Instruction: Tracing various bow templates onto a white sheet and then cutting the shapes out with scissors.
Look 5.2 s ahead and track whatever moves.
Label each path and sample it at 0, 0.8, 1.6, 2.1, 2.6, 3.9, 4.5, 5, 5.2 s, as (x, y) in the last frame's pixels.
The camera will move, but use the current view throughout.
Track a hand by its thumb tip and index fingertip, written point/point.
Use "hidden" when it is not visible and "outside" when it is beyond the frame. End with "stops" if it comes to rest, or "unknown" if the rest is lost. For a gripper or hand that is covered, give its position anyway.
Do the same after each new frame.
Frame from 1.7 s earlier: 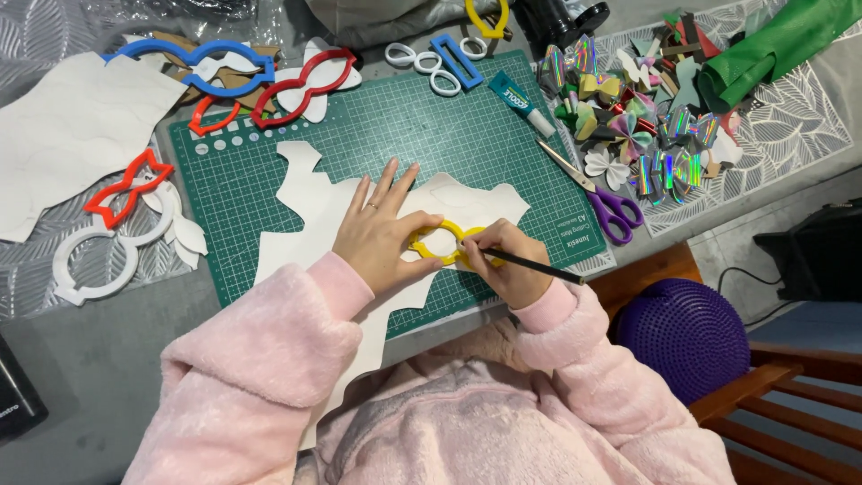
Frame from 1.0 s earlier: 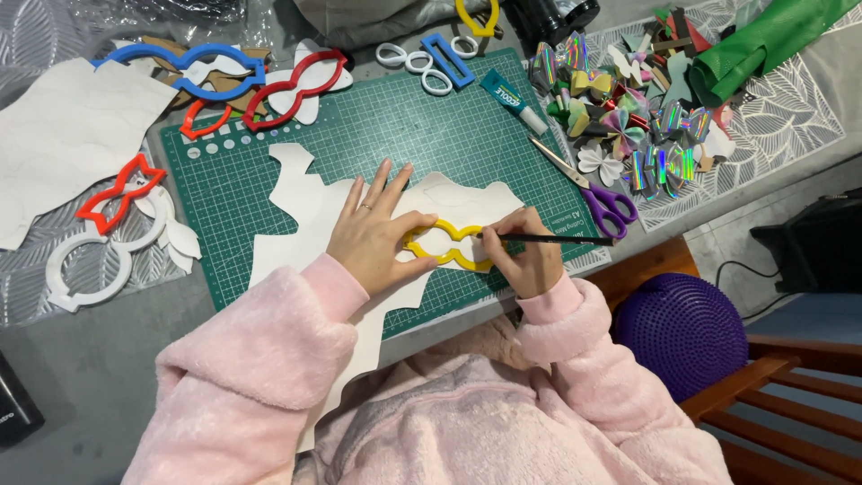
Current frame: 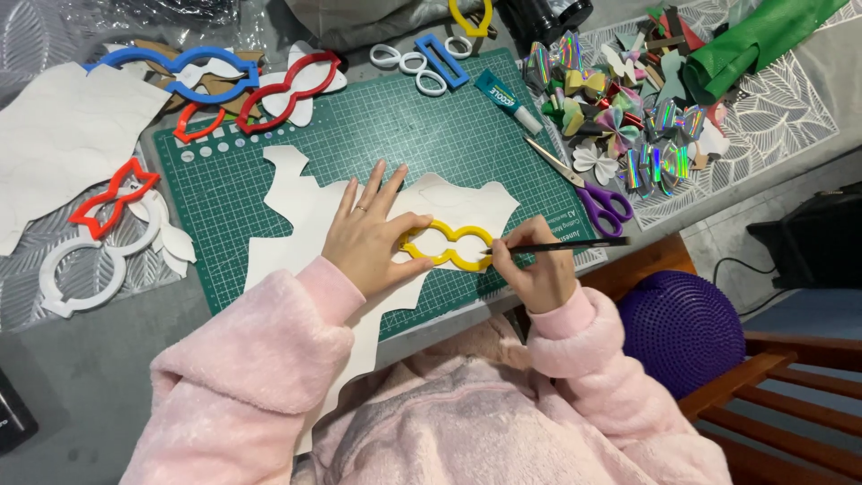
yellow bow template: (450, 245) (450, 243) (450, 244) (452, 247) (573, 176) (357, 220) stops
black pencil: (558, 245) (531, 227) (548, 195) (530, 272) (628, 263) (436, 244) (440, 234) stops
left hand: (431, 267)/(426, 226) (434, 266)/(428, 226) (432, 267)/(427, 226) (402, 243)/(381, 181) (340, 274)/(314, 220) (337, 240)/(316, 185) (336, 246)/(321, 197) stops
right hand: (495, 242)/(512, 241) (482, 246)/(498, 239) (499, 235)/(515, 227) (496, 270)/(501, 238) (601, 222)/(619, 197) (406, 241)/(411, 213) stops

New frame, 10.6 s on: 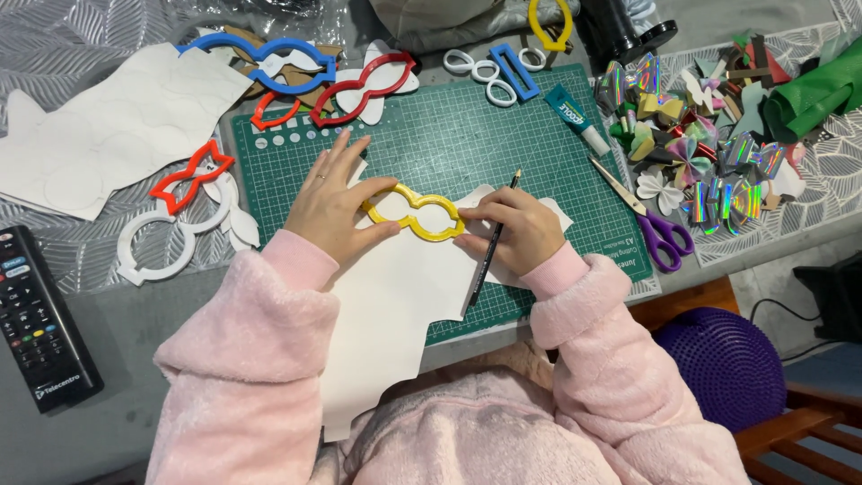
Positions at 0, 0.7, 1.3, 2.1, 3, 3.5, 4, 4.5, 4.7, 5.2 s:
black pencil: (494, 240) (495, 240) (497, 239) (497, 237) (502, 239) (499, 141) (440, 189) (432, 189) (435, 183) (444, 171)
right hand: (460, 243)/(465, 215) (462, 243)/(464, 214) (462, 242)/(464, 214) (463, 241)/(467, 214) (475, 242)/(472, 214) (439, 186)/(450, 166) (391, 195)/(408, 186) (386, 198)/(401, 191) (387, 195)/(403, 187) (398, 195)/(417, 186)

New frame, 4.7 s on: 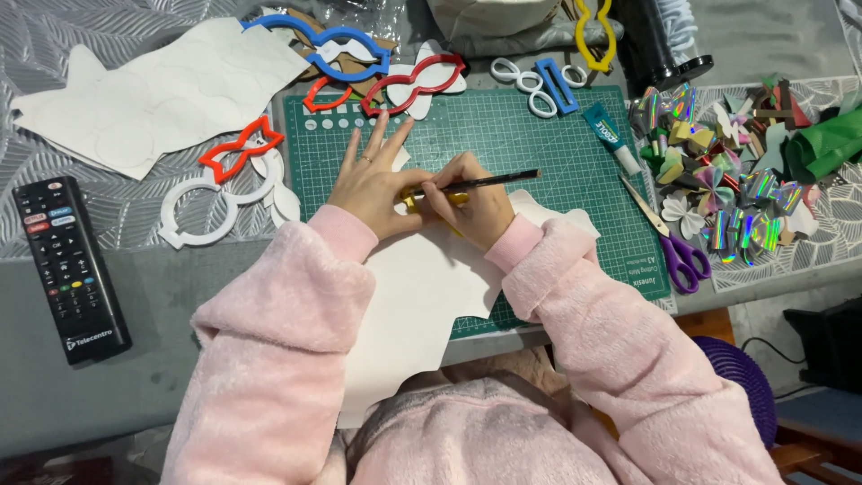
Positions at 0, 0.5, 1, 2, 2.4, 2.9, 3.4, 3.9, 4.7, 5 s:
black pencil: (475, 183) (486, 173) (508, 156) (488, 187) (494, 190) (508, 227) (530, 193) (548, 213) (551, 202) (526, 204)
right hand: (427, 191)/(445, 184) (438, 192)/(458, 185) (460, 184)/(477, 178) (439, 194)/(458, 186) (443, 193)/(461, 187) (458, 217)/(475, 211) (476, 200)/(493, 195) (497, 217)/(516, 212) (494, 213)/(512, 208) (477, 205)/(493, 203)

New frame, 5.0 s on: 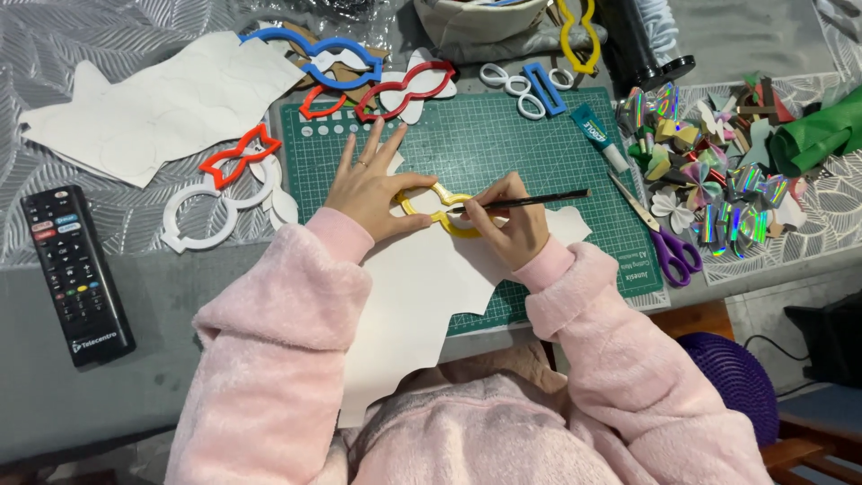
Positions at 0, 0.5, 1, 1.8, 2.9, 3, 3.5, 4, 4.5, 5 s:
yellow bow template: (443, 207) (443, 207) (447, 206) (451, 212) (472, 68) (435, 71) (418, 74) stops
black pencil: (519, 202) (523, 205) (540, 178) (514, 234) (515, 93) (483, 87) (528, 131) (531, 109) (549, 89) (466, 187)
white sheet with jagged edges: (414, 273) (414, 273) (414, 273) (414, 273) (418, 262) (420, 268) (430, 277) (434, 280) (427, 289) (426, 299)
blue rectangular template: (544, 89) (544, 89) (544, 89) (544, 89) hidden hidden (528, 77) (530, 73) (548, 62) (436, 155)
left hand: (429, 228)/(433, 185) (430, 227)/(432, 185) (431, 227)/(433, 184) (415, 183)/(404, 123) (386, 321)/(380, 243) (389, 324)/(383, 248) (409, 341)/(400, 265) (389, 369)/(389, 294) (357, 340)/(357, 267) (389, 239)/(367, 174)
right hand: (471, 204)/(486, 202) (472, 209)/(490, 206) (493, 201)/(511, 197) (482, 238)/(493, 214) (501, 83)/(508, 53) (471, 82)/(481, 53) (538, 109)/(553, 91) (528, 103)/(555, 87) (543, 100)/(594, 72) (458, 186)/(486, 169)

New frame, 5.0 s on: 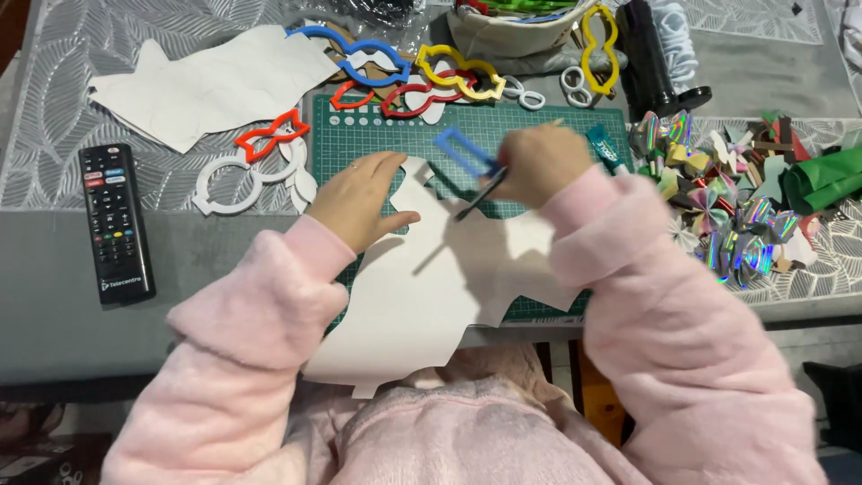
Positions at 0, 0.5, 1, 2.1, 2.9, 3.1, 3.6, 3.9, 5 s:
black pencil: (490, 185) (472, 205) (507, 178) (487, 199) (461, 195) (460, 197) (460, 197) (460, 196) (480, 186)
blue rectangular template: (466, 152) (421, 191) (424, 189) (413, 196) stops
left hand: (414, 221)/(402, 159) (428, 232)/(403, 161) (425, 226)/(413, 162) (405, 231)/(419, 168) (401, 230)/(419, 165) (411, 235)/(419, 166) stops
right hand: (483, 182)/(510, 170) (446, 198)/(451, 187) (494, 147)/(461, 159) (462, 160)/(447, 147) (422, 219)/(434, 167) (420, 220)/(435, 169) (422, 220)/(435, 171) (422, 218)/(435, 171) (456, 162)/(449, 153)

